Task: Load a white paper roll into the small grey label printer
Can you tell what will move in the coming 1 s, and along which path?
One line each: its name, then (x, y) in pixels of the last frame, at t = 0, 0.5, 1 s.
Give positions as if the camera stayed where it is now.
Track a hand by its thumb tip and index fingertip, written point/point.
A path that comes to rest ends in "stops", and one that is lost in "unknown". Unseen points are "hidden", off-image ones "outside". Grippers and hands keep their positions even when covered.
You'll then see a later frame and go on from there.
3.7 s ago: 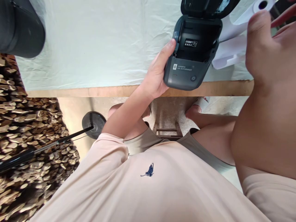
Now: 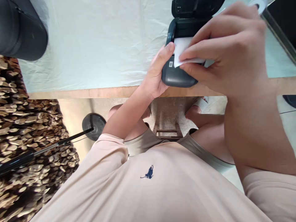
small grey label printer: (184, 52) (192, 54) (191, 51)
thin white paper roll with wide black core: (187, 51) (192, 55) (188, 68)
left hand: (174, 43)/(187, 47) (182, 65)/(186, 49) (180, 68)/(184, 45)
right hand: (187, 67)/(185, 57) (234, 20)/outside (241, 1)/outside

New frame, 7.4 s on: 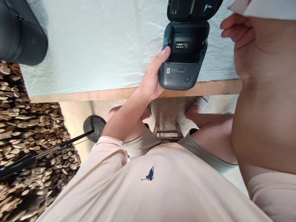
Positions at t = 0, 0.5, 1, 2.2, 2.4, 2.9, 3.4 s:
white paper roll with small core: hidden (233, 18) hidden (185, 39) (172, 55) (170, 60) (191, 46)
left hand: (169, 47)/(185, 50) (169, 47)/(186, 49) (169, 47)/(181, 49) (162, 39)/(189, 40) (149, 37)/(180, 46) (152, 39)/(180, 47) (172, 48)/(187, 48)

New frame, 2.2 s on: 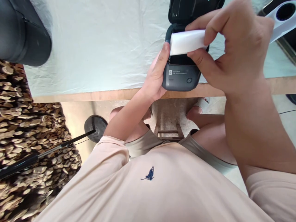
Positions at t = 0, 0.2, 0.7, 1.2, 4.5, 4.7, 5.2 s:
white paper roll with small core: (189, 42) (176, 58) (174, 62) (194, 48) (188, 50) (192, 53) (223, 19)
left hand: (166, 42)/(193, 43) (153, 40)/(183, 49) (156, 42)/(183, 50) (175, 51)/(190, 51) (174, 52)/(185, 49) (178, 54)/(189, 47) (172, 51)/(183, 50)
right hand: (199, 56)/(202, 41) (189, 68)/(192, 57) (187, 65)/(184, 53) (201, 58)/(198, 36) (203, 41)/(196, 31) (199, 51)/(193, 42) (266, 18)/(236, 11)

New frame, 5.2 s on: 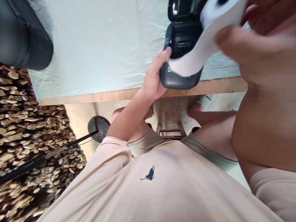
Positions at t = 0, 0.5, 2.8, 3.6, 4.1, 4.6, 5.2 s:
white paper roll with small core: (221, 14) (237, 24) hidden hidden (224, 38) stops
thin white paper roll with wide black core: hidden hidden (200, 40) (181, 51) (188, 55) (184, 65) (176, 78)
left hand: (170, 49)/(181, 48) (166, 47)/(182, 46) (173, 50)/(181, 44) (168, 43)/(184, 45) (183, 64)/(187, 42) (182, 67)/(182, 40) (171, 54)/(174, 60)
right hand: (265, 10)/(234, 4) (234, 50)/(228, 26) (232, 32)/(195, 20) (184, 73)/(177, 62) (228, 4)/outside unknown

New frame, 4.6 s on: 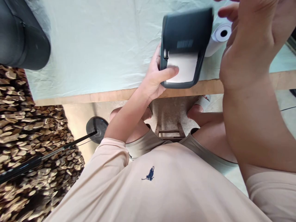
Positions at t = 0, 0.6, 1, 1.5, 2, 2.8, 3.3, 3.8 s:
small grey label printer: (184, 51) (179, 56) (181, 55) (180, 55) (184, 56) (184, 54) stops
thin white paper roll with wide black core: (182, 65) (174, 77) (174, 75) (173, 75) (187, 49) (232, 27) (263, 12) hidden
left hand: (180, 67)/(180, 39) (169, 54)/(172, 60) (159, 48)/(171, 54) (159, 57)/(159, 65) (168, 51)/(183, 51) (166, 48)/(184, 48) (168, 48)/(181, 46) (167, 49)/(183, 47)

